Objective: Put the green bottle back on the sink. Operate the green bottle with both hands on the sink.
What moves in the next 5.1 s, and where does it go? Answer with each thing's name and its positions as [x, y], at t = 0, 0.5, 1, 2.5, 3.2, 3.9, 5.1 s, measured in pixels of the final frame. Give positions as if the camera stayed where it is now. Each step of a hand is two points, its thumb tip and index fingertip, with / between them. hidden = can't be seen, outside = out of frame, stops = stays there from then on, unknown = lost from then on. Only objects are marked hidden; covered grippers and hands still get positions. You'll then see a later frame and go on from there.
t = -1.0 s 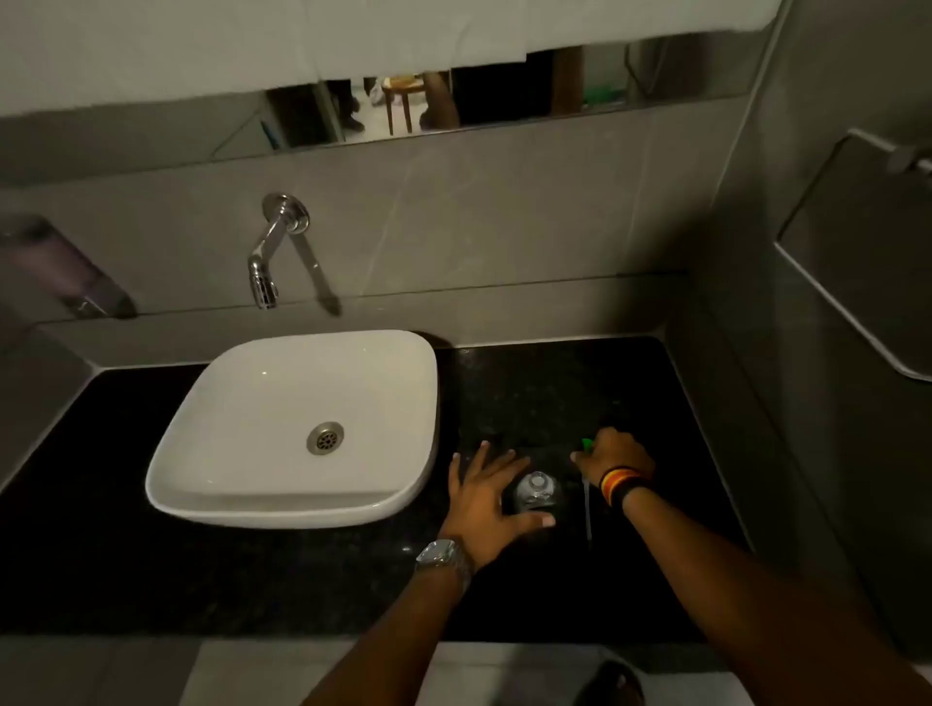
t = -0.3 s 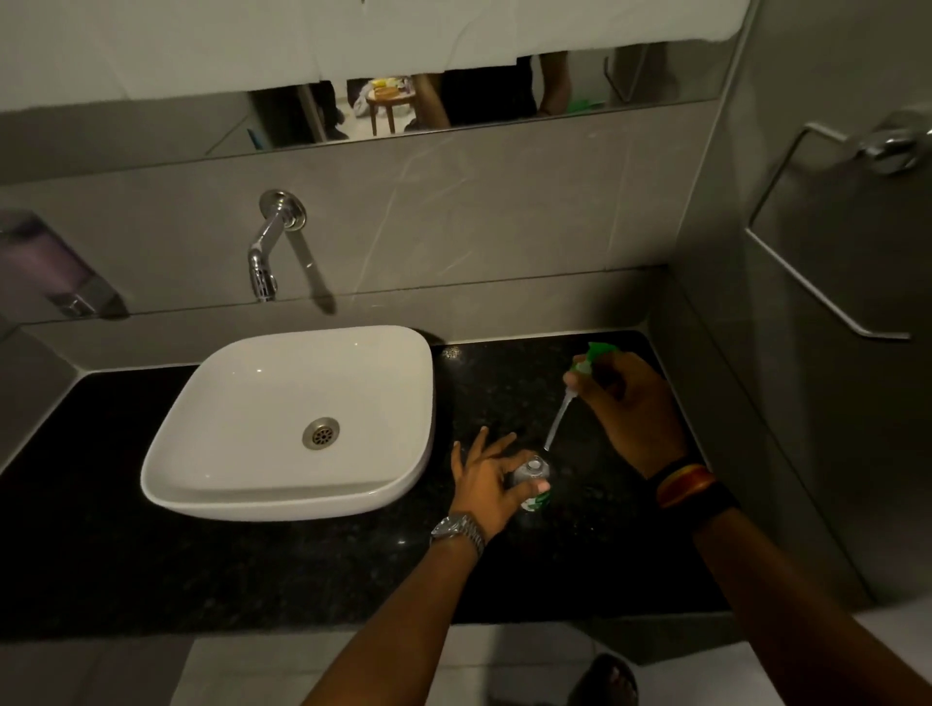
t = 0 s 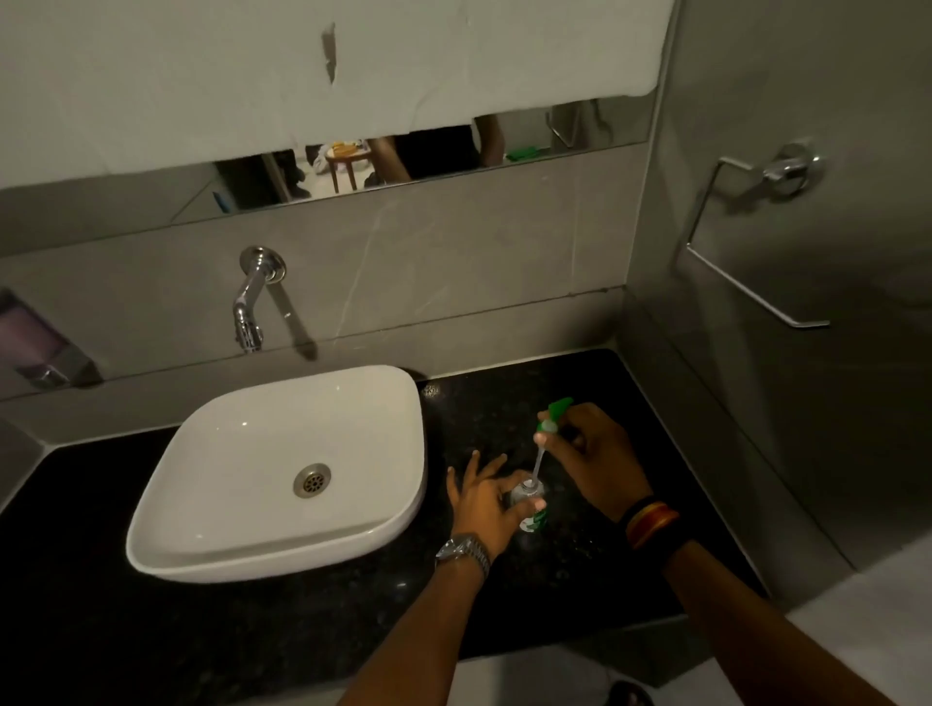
green pump top with dip tube: [550, 422] [527, 466] [532, 469] [528, 469] [529, 479] [525, 477] [522, 473]
right hand: [540, 436]/[545, 424] [525, 483]/[524, 474] [509, 490]/[526, 465] [525, 490]/[519, 472] [511, 496]/[531, 472] [523, 482]/[523, 463] [523, 473]/[522, 460]

